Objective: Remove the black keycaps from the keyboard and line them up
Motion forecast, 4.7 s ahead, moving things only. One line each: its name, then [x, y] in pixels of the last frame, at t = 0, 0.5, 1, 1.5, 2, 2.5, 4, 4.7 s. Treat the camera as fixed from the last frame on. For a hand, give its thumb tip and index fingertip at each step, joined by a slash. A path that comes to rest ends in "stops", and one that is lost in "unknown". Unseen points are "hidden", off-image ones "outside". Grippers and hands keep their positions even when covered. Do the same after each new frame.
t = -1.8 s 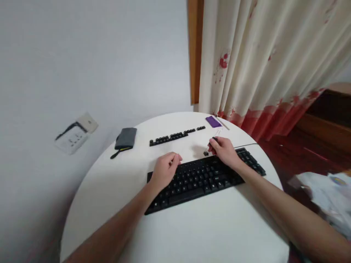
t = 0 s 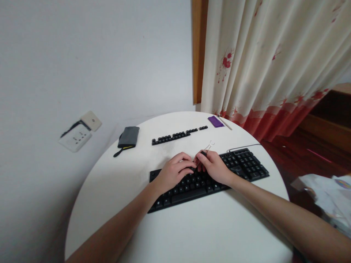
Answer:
wire keycap puller: [203, 153] [204, 153] [205, 154] [206, 151] [201, 160] [200, 134] [196, 131] [230, 127]
small black keycap: hidden [195, 163] [197, 163] [189, 163] [193, 163] [195, 139] hidden [191, 133]
left hand: [193, 170]/[196, 168] [193, 170]/[195, 169] [194, 171]/[197, 172] [192, 166]/[194, 164] [193, 169]/[191, 156] [188, 163]/[192, 159] [191, 166]/[195, 168] [191, 165]/[194, 168]
right hand: [196, 154]/[196, 163] [197, 152]/[196, 158] [197, 155]/[194, 160] [203, 153]/[198, 157] [196, 165]/[194, 163] [197, 140]/[197, 139] [195, 135]/[195, 135] [228, 120]/[222, 124]

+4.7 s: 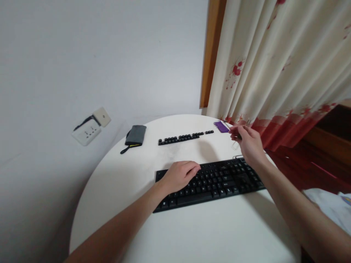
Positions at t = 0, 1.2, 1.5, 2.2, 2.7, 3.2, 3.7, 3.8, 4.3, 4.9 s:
wire keycap puller: [239, 134] [233, 153] [234, 154] [233, 156] [227, 157] [237, 150] [217, 167] [216, 167] [216, 167] [207, 175]
wide black keycap: hidden hidden hidden hidden hidden [225, 162] [198, 170] [198, 171] [199, 169] [195, 172]
left hand: [198, 168]/[200, 171] [197, 168]/[199, 172] [197, 168]/[199, 173] [198, 168]/[199, 173] [198, 169]/[199, 174] [198, 169]/[199, 174] [202, 177]/[203, 164] [203, 176]/[203, 168] [200, 173]/[201, 169] [203, 180]/[197, 172]
right hand: [238, 127]/[231, 130] [228, 154]/[228, 159] [228, 153]/[228, 158] [225, 157]/[226, 165] [221, 159]/[223, 165] [227, 149]/[228, 156] [208, 169]/[206, 169] [206, 169]/[205, 170] [204, 167]/[204, 171] [205, 178]/[197, 174]

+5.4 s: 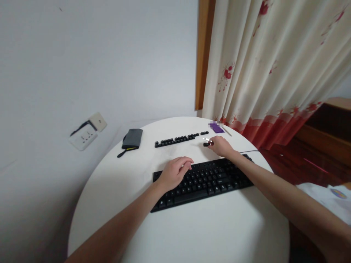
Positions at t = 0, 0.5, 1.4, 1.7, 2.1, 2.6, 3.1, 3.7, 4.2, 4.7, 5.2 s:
wire keycap puller: [210, 142] [208, 137] [203, 134] [202, 133] [202, 133] [203, 133] [241, 131] [231, 150] [227, 153] [224, 149] [226, 150]
wide black keycap: [206, 145] [203, 142] [198, 137] stops
left hand: [190, 163]/[193, 165] [191, 166]/[194, 171] stops
right hand: [210, 147]/[210, 147] [205, 144]/[208, 143] [201, 139]/[203, 138] [201, 139]/[202, 138] [200, 139]/[202, 138] [200, 139]/[202, 138] [236, 127]/[231, 128] [225, 152]/[224, 155] [222, 156]/[223, 161] [220, 151]/[224, 158] [224, 152]/[227, 160]

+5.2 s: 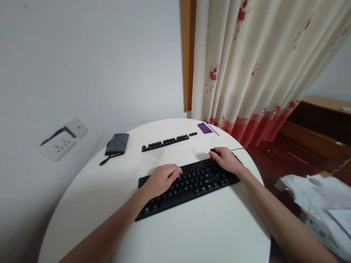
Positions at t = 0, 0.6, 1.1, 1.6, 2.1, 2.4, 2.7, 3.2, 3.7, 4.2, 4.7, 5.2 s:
wire keycap puller: [213, 150] [208, 144] [187, 159] [191, 157] [193, 157] [194, 157] [194, 158] [188, 161] [198, 135] [198, 135] [197, 133] [197, 132]
small black keycap: hidden [200, 157] [174, 166] [177, 167] [179, 168] [181, 169] [177, 168] [180, 164] [195, 140] [193, 139] stops
left hand: [180, 170]/[181, 176] [181, 171]/[182, 167] [180, 169]/[178, 165] [182, 172]/[181, 169] [181, 171]/[183, 167] [183, 173]/[182, 170] [182, 173]/[179, 167] [177, 171]/[174, 161] [171, 167]/[176, 165] [173, 168]/[178, 169] stops
right hand: [210, 153]/[214, 160] [205, 146]/[205, 153] [181, 162]/[179, 166] [185, 158]/[184, 164] [186, 157]/[185, 163] [188, 156]/[187, 162] [189, 159]/[185, 163] [185, 165]/[183, 164] [197, 141]/[197, 140] [196, 141]/[197, 140] stops

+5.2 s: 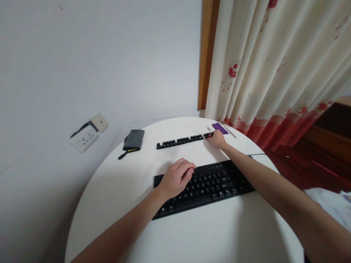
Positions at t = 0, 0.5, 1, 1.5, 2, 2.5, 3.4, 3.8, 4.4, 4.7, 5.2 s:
wire keycap puller: [212, 132] [212, 132] [231, 124] [244, 148] [241, 152] [244, 151] [240, 151] [243, 147] [208, 164] [209, 165] [215, 160]
small black keycap: hidden hidden hidden hidden hidden hidden hidden [228, 155] [197, 169] [198, 170] [191, 168]
right hand: [208, 139]/[209, 138] [208, 139]/[209, 138] [225, 124]/[221, 128] [237, 148]/[233, 151] [235, 152]/[239, 161] [237, 153]/[240, 161] [233, 152]/[234, 161] [233, 143]/[231, 151] [201, 163]/[199, 170] [202, 162]/[200, 170] [206, 157]/[204, 165]

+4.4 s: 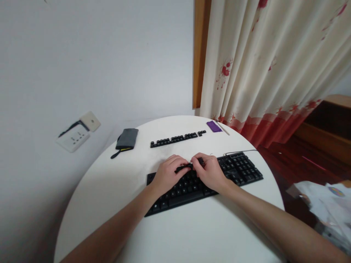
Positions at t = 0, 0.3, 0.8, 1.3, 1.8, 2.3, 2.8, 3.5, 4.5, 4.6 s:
wire keycap puller: [200, 161] [201, 161] [207, 157] [194, 162] [195, 165] [213, 132] [210, 132] [207, 130] [221, 120] [230, 117]
small black keycap: [189, 166] [190, 166] [183, 165] [188, 163] [189, 165] [208, 136] [206, 135] [203, 134] stops
left hand: [189, 168]/[188, 166] [189, 169]/[188, 167] [187, 166]/[186, 164] [187, 165]/[186, 162] [187, 166]/[187, 163] [179, 161]/[185, 160] stops
right hand: [193, 159]/[192, 167] [194, 159]/[193, 167] [198, 154]/[196, 162] [195, 164]/[187, 162] [193, 169]/[189, 166] [210, 136]/[211, 135] [208, 137]/[209, 137] [206, 136]/[206, 135] [216, 120]/[214, 125] [227, 115]/[220, 119]

